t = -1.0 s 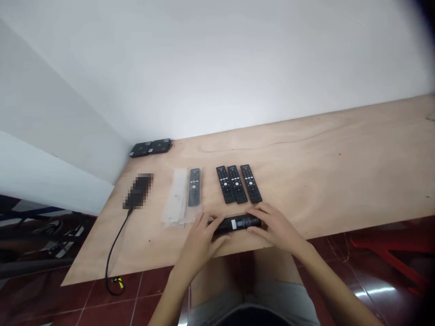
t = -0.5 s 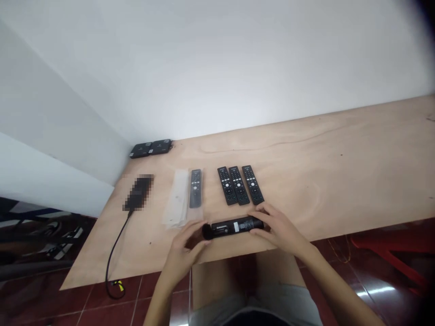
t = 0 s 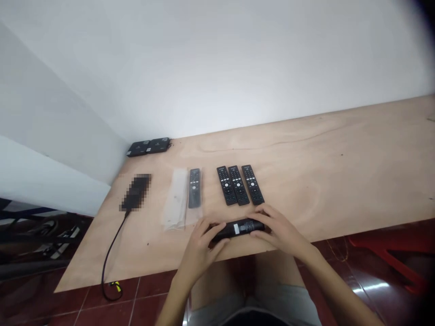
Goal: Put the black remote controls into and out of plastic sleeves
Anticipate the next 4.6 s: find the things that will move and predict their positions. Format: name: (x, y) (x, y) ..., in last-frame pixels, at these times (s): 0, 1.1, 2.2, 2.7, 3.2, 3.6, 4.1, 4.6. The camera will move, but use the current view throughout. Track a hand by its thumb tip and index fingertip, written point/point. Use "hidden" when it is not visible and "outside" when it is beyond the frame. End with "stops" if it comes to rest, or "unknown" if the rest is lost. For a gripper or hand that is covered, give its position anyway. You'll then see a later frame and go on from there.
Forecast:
black remote control: (235, 228) (246, 227) (260, 230) (254, 229) (243, 233) (237, 233) (220, 240) (238, 231)
clear plastic sleeve: (176, 197) (176, 199) (205, 221) (205, 236) (207, 239) (211, 238) (224, 238) (245, 233)
left hand: (226, 238)/(228, 225) (164, 224)/(169, 222) (231, 242)/(240, 235) (240, 238)/(244, 222) (234, 242)/(238, 224) (228, 246)/(231, 221) (243, 239)/(249, 218) (233, 240)/(249, 233)
right hand: (253, 231)/(245, 218) (252, 233)/(248, 215) (268, 235)/(261, 221) (261, 235)/(255, 220) (251, 238)/(242, 223) (261, 227)/(255, 208) (249, 230)/(244, 212) (276, 236)/(279, 241)

